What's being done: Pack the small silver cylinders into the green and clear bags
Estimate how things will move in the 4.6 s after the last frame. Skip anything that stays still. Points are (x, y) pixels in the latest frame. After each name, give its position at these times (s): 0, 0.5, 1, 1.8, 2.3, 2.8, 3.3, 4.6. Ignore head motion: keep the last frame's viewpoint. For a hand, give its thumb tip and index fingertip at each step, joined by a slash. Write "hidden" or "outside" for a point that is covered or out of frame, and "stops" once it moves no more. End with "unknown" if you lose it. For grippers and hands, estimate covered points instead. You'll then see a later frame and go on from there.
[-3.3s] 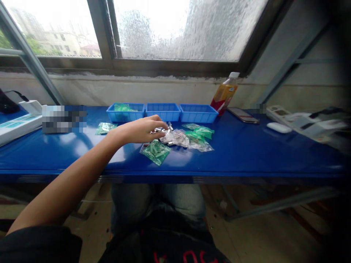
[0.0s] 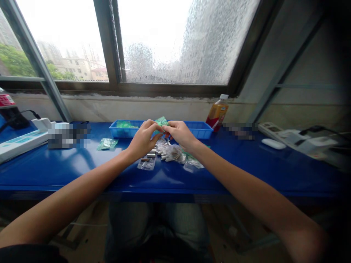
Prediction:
green plastic bag: (161, 123) (151, 118) (127, 123) stops
green plastic bag: (188, 143) (188, 143) (188, 143) (186, 142) (186, 142) (177, 135) (165, 125) (168, 122)
left hand: (161, 132)/(161, 131) (147, 120)/(147, 118) (125, 120)/(127, 119) (101, 140)/(108, 140) (119, 133)/(123, 135) (180, 154)/(180, 156) (161, 119)/(167, 131) (160, 124)/(163, 125)
right hand: (161, 125)/(160, 130) (161, 126)/(159, 121) (191, 138)/(191, 134) (188, 145)/(185, 138) (186, 144)/(184, 139) unknown

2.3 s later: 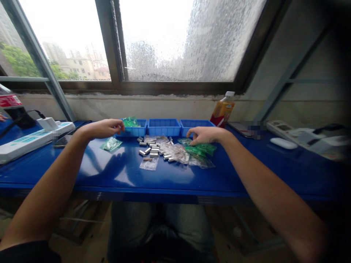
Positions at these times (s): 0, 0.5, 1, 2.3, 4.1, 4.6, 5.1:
green plastic bag: (189, 142) (180, 135) (168, 125) (171, 121) (127, 123) (130, 122) (130, 122)
left hand: (121, 133)/(125, 134) (183, 154)/(184, 156) (163, 118)/(170, 130) (163, 123)/(166, 124) (122, 126)/(121, 124) (123, 127)/(123, 126) (153, 140)/(157, 133)

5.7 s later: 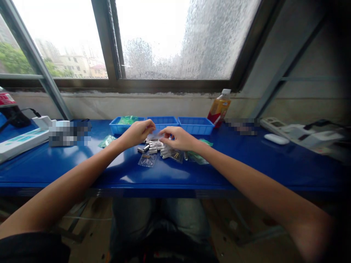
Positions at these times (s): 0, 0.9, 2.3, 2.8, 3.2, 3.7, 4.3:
small clear plastic bag: (155, 134) (157, 126) (189, 111) (186, 106) (185, 107) (160, 129) (161, 129)
small silver cylinder: hidden hidden (141, 149) (144, 148) (147, 139) (157, 133) (160, 130)
left hand: (153, 130)/(154, 131) (155, 128)/(156, 126) (139, 147)/(142, 143) (142, 149)/(140, 150) (149, 137)/(144, 143) (156, 128)/(152, 139) (161, 132)/(160, 129)
right hand: (161, 140)/(159, 136) (163, 129)/(161, 133) (189, 113)/(189, 116) (189, 109)/(189, 111) (192, 111)/(191, 109) (166, 131)/(163, 124) (163, 126)/(163, 130)

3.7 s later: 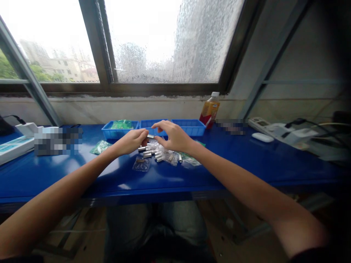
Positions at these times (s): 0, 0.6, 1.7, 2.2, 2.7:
small silver cylinder: (150, 137) (152, 133) (145, 130) (150, 129) (156, 132)
left hand: (148, 132)/(145, 143) (154, 135)/(153, 132) (142, 128)/(143, 126) (149, 128)/(152, 133) (151, 135)/(153, 135)
right hand: (159, 134)/(155, 127) (156, 129)/(156, 133) (154, 126)/(156, 134) (156, 129)/(152, 129) (155, 126)/(154, 135)

